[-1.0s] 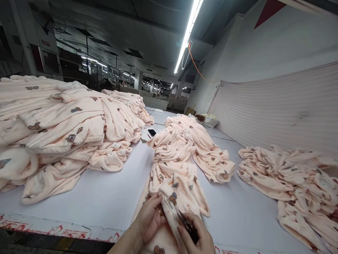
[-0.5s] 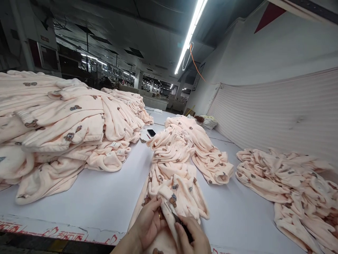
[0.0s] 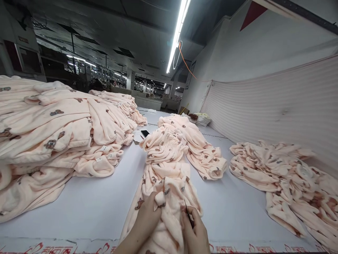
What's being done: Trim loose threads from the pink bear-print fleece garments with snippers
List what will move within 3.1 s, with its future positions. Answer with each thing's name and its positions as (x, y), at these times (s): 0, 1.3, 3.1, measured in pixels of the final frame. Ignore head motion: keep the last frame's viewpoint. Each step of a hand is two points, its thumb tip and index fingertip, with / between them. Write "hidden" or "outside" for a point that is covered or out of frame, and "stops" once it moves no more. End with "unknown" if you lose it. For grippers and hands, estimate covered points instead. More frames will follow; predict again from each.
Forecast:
black thread snippers: (189, 215) (186, 222) (210, 193)
pink bear-print fleece garment bundle: (165, 185) (166, 183) (175, 180)
left hand: (159, 209)/(162, 197) (171, 199)/(172, 196) (153, 209)/(157, 195)
right hand: (183, 211)/(182, 213) (179, 221)/(178, 225) (206, 189)/(204, 190)

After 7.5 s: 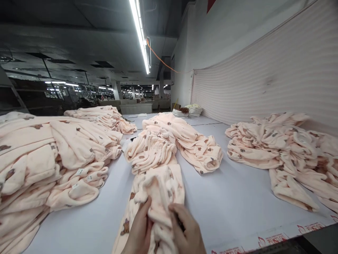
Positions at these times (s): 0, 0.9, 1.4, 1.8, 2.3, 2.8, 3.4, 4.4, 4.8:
black thread snippers: (178, 221) outside (159, 245) (152, 221) (148, 240) (148, 245) outside (162, 230) (153, 234)
pink bear-print fleece garment bundle: (155, 185) (149, 207) (142, 209) (141, 203) (138, 202) (140, 211) (142, 216) (147, 204) (146, 201)
left hand: (154, 195)/(159, 192) outside outside outside (118, 248)/(129, 238) outside/(134, 240) (120, 239)/(123, 240) outside outside
right hand: (173, 216)/(169, 208) outside (155, 253)/(154, 243) (151, 226)/(151, 227) (139, 243)/(136, 239) (143, 249)/(140, 244) outside (159, 232)/(159, 231) (146, 236)/(148, 244)

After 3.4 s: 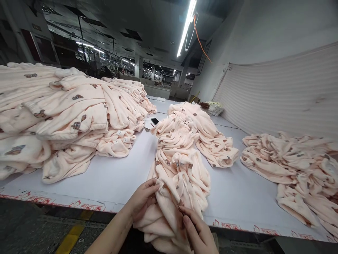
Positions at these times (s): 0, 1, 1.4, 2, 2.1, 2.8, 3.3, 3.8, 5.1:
black thread snippers: (183, 215) (187, 191) (181, 191) (184, 191) (182, 193) (178, 192) (184, 208) (167, 242) hidden
pink bear-print fleece garment bundle: (177, 176) (179, 170) (179, 168) (180, 167) (181, 167) (182, 166) (182, 173) (182, 174) (181, 170)
left hand: (162, 185)/(163, 186) (159, 199)/(160, 198) (163, 196)/(163, 196) (162, 183)/(172, 181) (163, 183)/(173, 181) (169, 183)/(178, 185) (160, 193)/(166, 189) (164, 188)/(167, 181) (164, 214)/(165, 212)
right hand: (185, 216)/(179, 207) (185, 191)/(184, 191) (176, 190)/(176, 195) (182, 189)/(181, 188) (180, 194)/(176, 186) (182, 193)/(177, 187) (181, 211)/(178, 208) (172, 244)/(164, 229) unknown

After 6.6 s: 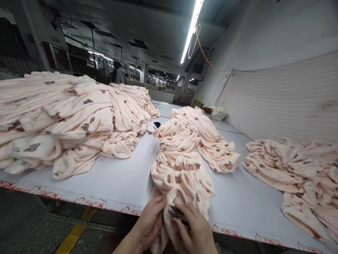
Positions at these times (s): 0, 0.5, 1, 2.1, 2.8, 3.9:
black thread snippers: (178, 215) (199, 206) (187, 197) (167, 214) (164, 214) (178, 200)
pink bear-print fleece garment bundle: (180, 175) (179, 177) (178, 172) (175, 175) (173, 172) (177, 169)
left hand: (170, 197)/(175, 195) (163, 179)/(163, 178) (148, 181)/(148, 180) (146, 226)/(144, 224) (154, 196)/(156, 205) (162, 212)/(161, 202)
right hand: (179, 217)/(174, 206) (189, 201)/(188, 198) (180, 194)/(182, 185) (165, 213)/(159, 210) (162, 213)/(157, 208) (171, 194)/(168, 196)

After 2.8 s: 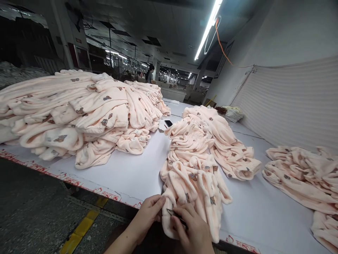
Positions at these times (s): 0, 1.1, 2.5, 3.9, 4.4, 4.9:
black thread snippers: (177, 217) (192, 204) (235, 197) (236, 203) (242, 196) (245, 205)
pink bear-print fleece garment bundle: (192, 175) (192, 173) (192, 167) hidden (151, 141) (151, 141)
pink bear-print fleece garments with cuffs: (227, 143) (227, 143) (227, 143) (215, 157) (219, 170) (225, 167)
left hand: (168, 196)/(169, 206) (175, 214)/(173, 203) (189, 188)/(186, 177) unknown
right hand: (175, 215)/(171, 209) (185, 197)/(182, 199) (223, 187)/(222, 183) (237, 205)/(231, 197) (241, 197)/(234, 185) (240, 199)/(240, 200)

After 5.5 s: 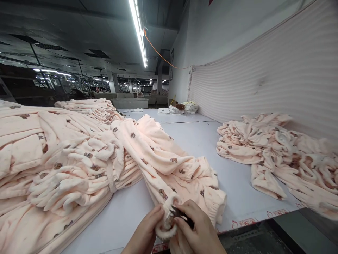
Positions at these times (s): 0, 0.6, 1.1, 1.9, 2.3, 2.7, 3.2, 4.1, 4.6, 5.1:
black thread snippers: (182, 215) (179, 223) (201, 234) (202, 224) (202, 235) (200, 238) (201, 253) (220, 222) (212, 221) (204, 236)
left hand: (166, 208)/(175, 205) (164, 214)/(170, 220) (140, 212)/(137, 216) (189, 237)/(195, 235) (187, 230)/(194, 225) (186, 229)/(195, 225) (166, 240)/(173, 237) outside/(190, 231) (195, 242)/(195, 222) (169, 228)/(170, 209)
right hand: (179, 216)/(173, 210) (177, 226)/(170, 219) (200, 240)/(193, 224) (195, 221)/(196, 222) (199, 235)/(193, 230) (196, 237)/(191, 233) outside/(192, 249) (211, 209)/(215, 225) (207, 215)/(209, 227) (203, 236)/(195, 224)

